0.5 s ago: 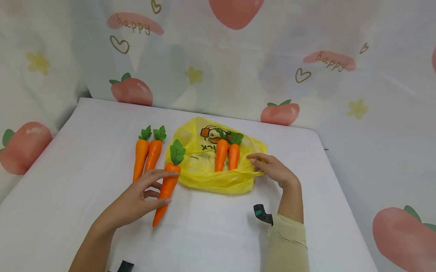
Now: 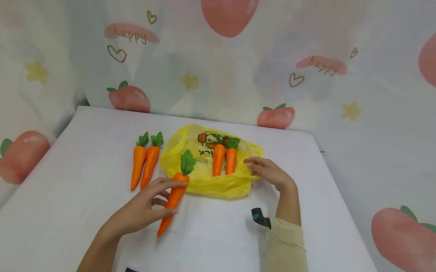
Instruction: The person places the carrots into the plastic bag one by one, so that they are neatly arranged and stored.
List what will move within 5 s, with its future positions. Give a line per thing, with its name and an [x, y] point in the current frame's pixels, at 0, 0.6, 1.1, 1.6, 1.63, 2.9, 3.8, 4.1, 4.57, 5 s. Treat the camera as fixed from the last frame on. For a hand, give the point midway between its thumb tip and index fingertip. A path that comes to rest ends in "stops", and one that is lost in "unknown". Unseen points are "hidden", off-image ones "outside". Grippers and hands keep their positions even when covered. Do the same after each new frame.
orange toy carrot: [176, 195] [187, 189] [190, 181] [194, 172] [194, 172] [205, 158] [208, 157] stops
left hand: [191, 198] [201, 190] [204, 180] [207, 171] [208, 171] [217, 156] stops

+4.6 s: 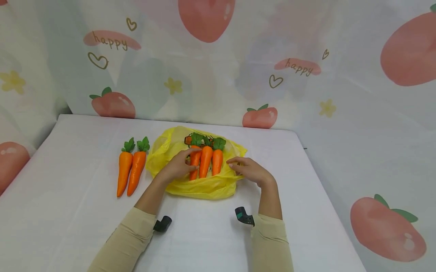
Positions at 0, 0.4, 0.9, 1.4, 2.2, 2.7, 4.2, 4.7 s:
left hand: [208, 158] [206, 158] [203, 158] [199, 160] [186, 167] [179, 175] [133, 177] [128, 166]
right hand: [236, 164] [236, 164] [235, 165] [236, 165] [236, 165] [239, 162] [245, 162] [246, 162]

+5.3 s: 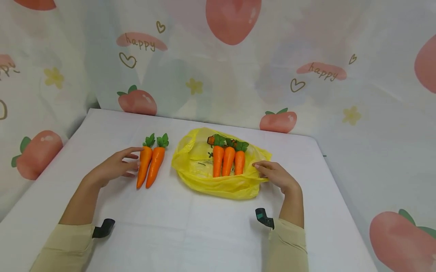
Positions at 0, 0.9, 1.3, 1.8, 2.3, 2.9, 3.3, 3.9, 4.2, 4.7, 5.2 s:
orange toy carrot: [144, 162] [145, 162] [143, 161] [139, 161] [143, 164] [144, 171] [148, 179] [153, 183] [156, 186] [163, 193] [172, 200]
left hand: [151, 157] [158, 158] [157, 158] [153, 156] [157, 159] [159, 166] [162, 172] [167, 177] [170, 181] [178, 188] [187, 196]

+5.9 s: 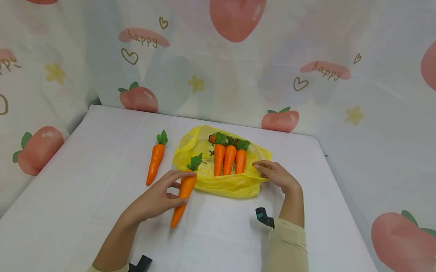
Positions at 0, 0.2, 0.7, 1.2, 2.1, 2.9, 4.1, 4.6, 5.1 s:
orange toy carrot: [185, 192] [187, 189] [192, 179] [198, 172] [204, 165] [208, 160] stops
left hand: [200, 187] [202, 184] [206, 173] [212, 167] [218, 159] [222, 154] [220, 151] [221, 152] [222, 154]

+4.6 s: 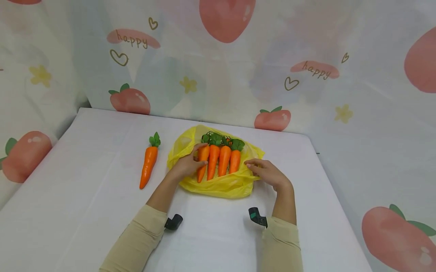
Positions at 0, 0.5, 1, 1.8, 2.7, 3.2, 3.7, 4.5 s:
left hand: [215, 153] [216, 154] [215, 154] [214, 154] [213, 155] [211, 157] [206, 164] [192, 174]

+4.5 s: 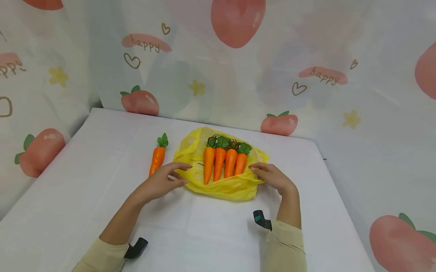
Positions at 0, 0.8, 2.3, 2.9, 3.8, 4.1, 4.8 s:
left hand: [198, 175] [178, 170] [162, 160] [166, 157] stops

